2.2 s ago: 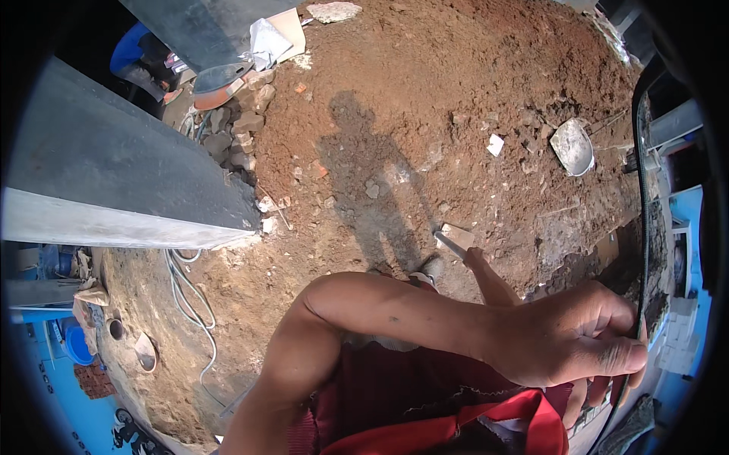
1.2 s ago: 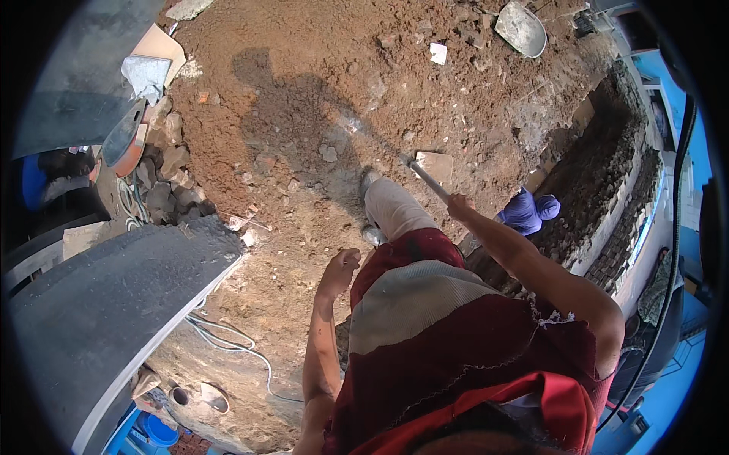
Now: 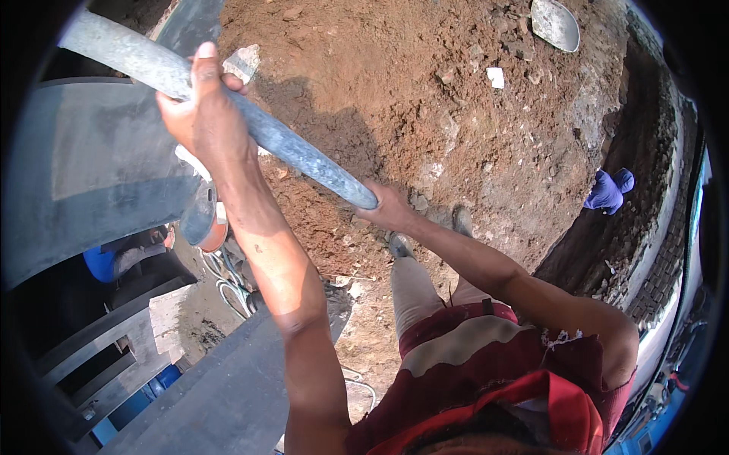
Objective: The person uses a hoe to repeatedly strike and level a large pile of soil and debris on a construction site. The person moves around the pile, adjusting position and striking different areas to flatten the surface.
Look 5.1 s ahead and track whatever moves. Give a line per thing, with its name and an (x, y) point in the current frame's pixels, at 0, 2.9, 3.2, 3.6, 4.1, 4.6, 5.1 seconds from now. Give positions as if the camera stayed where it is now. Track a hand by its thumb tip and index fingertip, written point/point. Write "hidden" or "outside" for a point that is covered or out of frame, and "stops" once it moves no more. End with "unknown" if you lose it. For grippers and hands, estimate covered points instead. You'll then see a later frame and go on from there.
long-handled metal hoe: (171, 75) (410, 267) (455, 338) (410, 278) (212, 59) (373, 189) (454, 345)
left hand: (209, 55)/(200, 66) (403, 233)/(403, 240) (462, 328)/(457, 335) (430, 273)/(423, 279) (276, 72)/(267, 74) (390, 206)/(387, 211) (462, 332)/(458, 340)
right hand: (360, 210)/(359, 192) (423, 342)/(429, 335) (458, 415)/(464, 411) (433, 336)/(442, 332) (282, 141)/(281, 125) (390, 267)/(399, 263) (462, 420)/(468, 415)

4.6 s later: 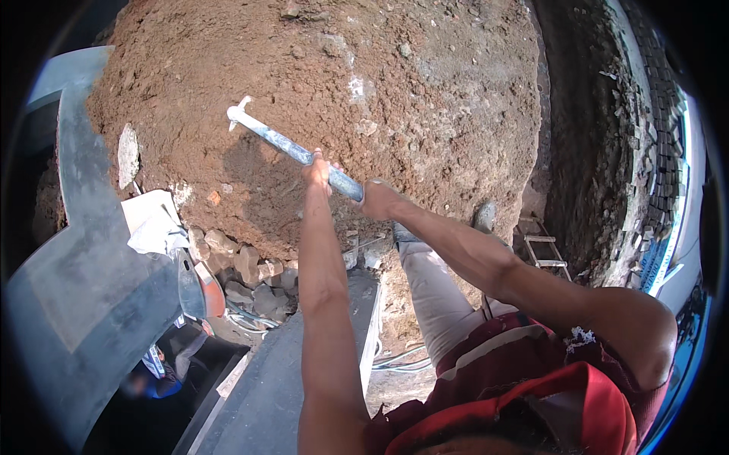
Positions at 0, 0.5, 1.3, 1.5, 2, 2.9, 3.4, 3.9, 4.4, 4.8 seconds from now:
long-handled metal hoe: (282, 143) (511, 249) (82, 140) (275, 190) (458, 217) (48, 132) (266, 155) (521, 247) (82, 69) (155, 88)
left hand: (319, 148)/(323, 156) (510, 228)/(511, 240) (124, 126)/(126, 136) (296, 183)/(300, 190) (460, 203)/(463, 215) (112, 106)/(108, 126) (316, 160)/(317, 165) (517, 226)/(518, 240) (138, 18)/(142, 39) (211, 92)/(207, 104)
right hand: (358, 206)/(370, 196) (575, 331)/(579, 320) (202, 195)/(200, 181) (354, 241)/(357, 232) (550, 296)/(553, 282) (153, 145)/(159, 141) (363, 207)/(366, 194) (579, 330)/(585, 321) (386, 182)/(392, 164) (261, 140)/(260, 128)

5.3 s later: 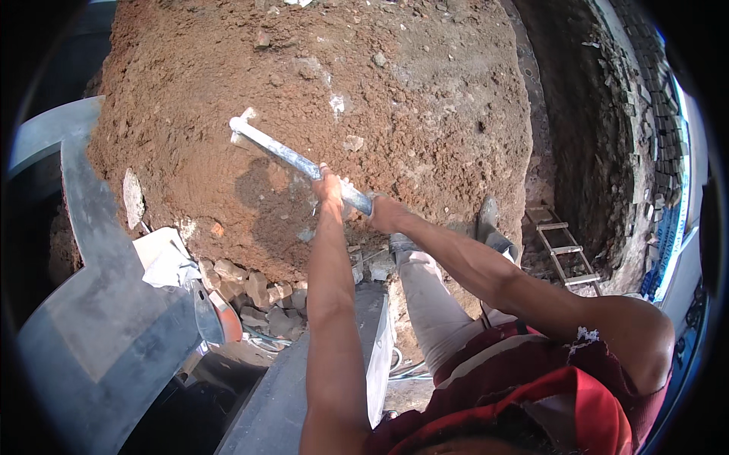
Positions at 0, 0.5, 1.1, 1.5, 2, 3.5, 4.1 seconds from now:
long-handled metal hoe: (287, 156) (515, 247) (192, 129) (263, 145) (333, 157) (411, 187) (482, 206)
left hand: (322, 161)/(328, 171) (520, 235)/(523, 247) (205, 117)/(204, 125) (272, 139)/(274, 146) (342, 152)/(341, 161) (395, 170)/(386, 174) (487, 188)/(488, 198)
right hand: (370, 220)/(377, 213) (581, 330)/(589, 320) (319, 201)/(324, 188) (315, 206)/(331, 204) (404, 231)/(413, 230) (484, 258)/(487, 259) (557, 288)/(564, 280)

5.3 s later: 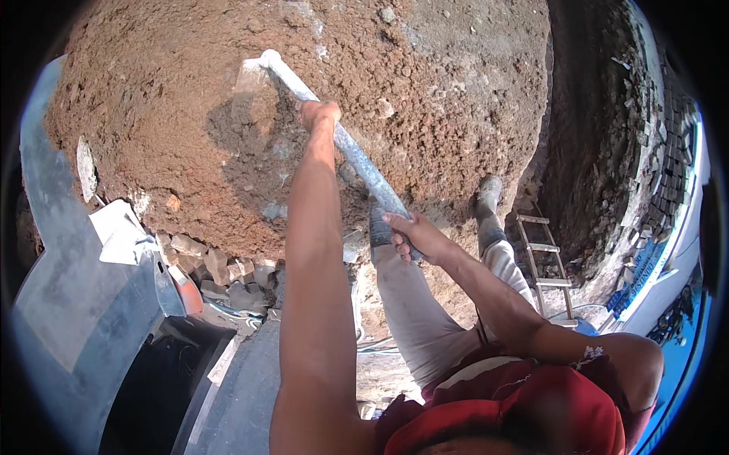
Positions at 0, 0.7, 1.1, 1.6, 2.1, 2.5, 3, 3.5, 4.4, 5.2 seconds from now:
long-handled metal hoe: (323, 119) (348, 209) (302, 162) (474, 177) (421, 159) (252, 47) (382, 116) (517, 222) (270, 217) (367, 248)
left hand: (332, 108)/(309, 109) (385, 200)/(387, 205) (294, 145)/(290, 152) (481, 171)/(466, 177) (458, 166)/(453, 169) (261, 48)/(242, 55) (373, 95)/(361, 103) (527, 220)/(518, 221) (254, 198)/(258, 204) (396, 242)/(391, 244)
right hand: (387, 220)/(389, 226) (492, 267)/(492, 252) (391, 231)/(401, 217) (546, 276)/(552, 263) (515, 269)/(520, 254) (310, 116)/(322, 106) (463, 215)/(466, 201) (555, 311)/(562, 304) (375, 262)/(375, 247) (501, 291)/(500, 276)

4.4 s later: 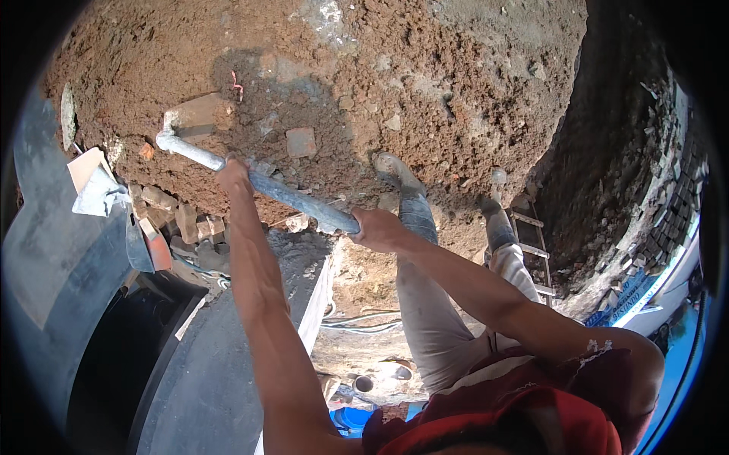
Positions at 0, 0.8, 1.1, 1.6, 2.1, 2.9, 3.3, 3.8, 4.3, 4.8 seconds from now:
long-handled metal hoe: (241, 174) (346, 222) (207, 255) (391, 224) (275, 86) (463, 202) (520, 241) (424, 27) (522, 178) (476, 164)
left hand: (229, 151)/(233, 159) (379, 221)/(373, 222) (212, 233)/(214, 240) (398, 207)/(400, 209) (293, 69)/(290, 76) (460, 189)/(447, 192) (538, 249)/(534, 253) (416, 31)/(383, 21) (521, 172)/(504, 165) (489, 163)/(478, 160)
right hand: (351, 240)/(354, 223) (488, 294)/(489, 277) (362, 276)/(357, 257) (503, 288)/(506, 268) (407, 214)/(407, 193) (523, 301)/(528, 287) (549, 343)/(553, 334) (466, 130)/(464, 130) (536, 284)/(538, 278) (507, 284)/(505, 271)

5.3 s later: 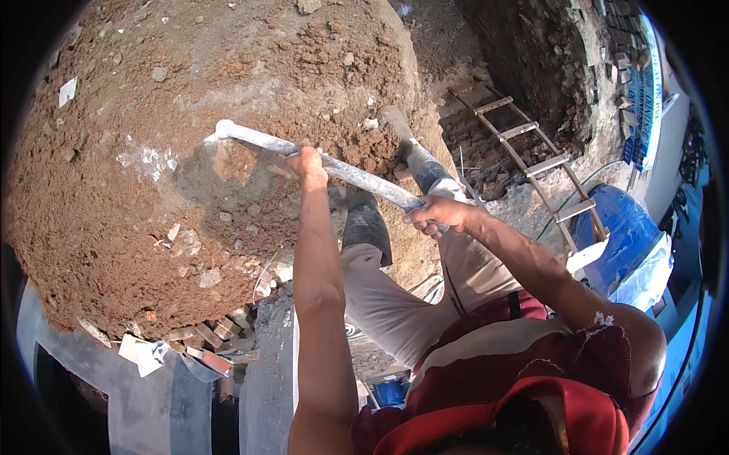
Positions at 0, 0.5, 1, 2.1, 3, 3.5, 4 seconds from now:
long-handled metal hoe: (310, 157) (376, 174) (262, 256) (410, 162) (475, 200) (411, 166) (468, 231)
left hand: (306, 139)/(298, 145) (405, 172)/(407, 177) (260, 228)/(260, 231) (436, 173)/(415, 163) (479, 201)/(466, 195) (422, 164)/(404, 166) (485, 236)/(482, 237)
right hand: (405, 222)/(409, 221) (513, 249)/(512, 231) (344, 313)/(350, 307) (470, 271)/(468, 262) (481, 282)/(480, 281) (449, 257)/(446, 246) (502, 306)/(504, 298)

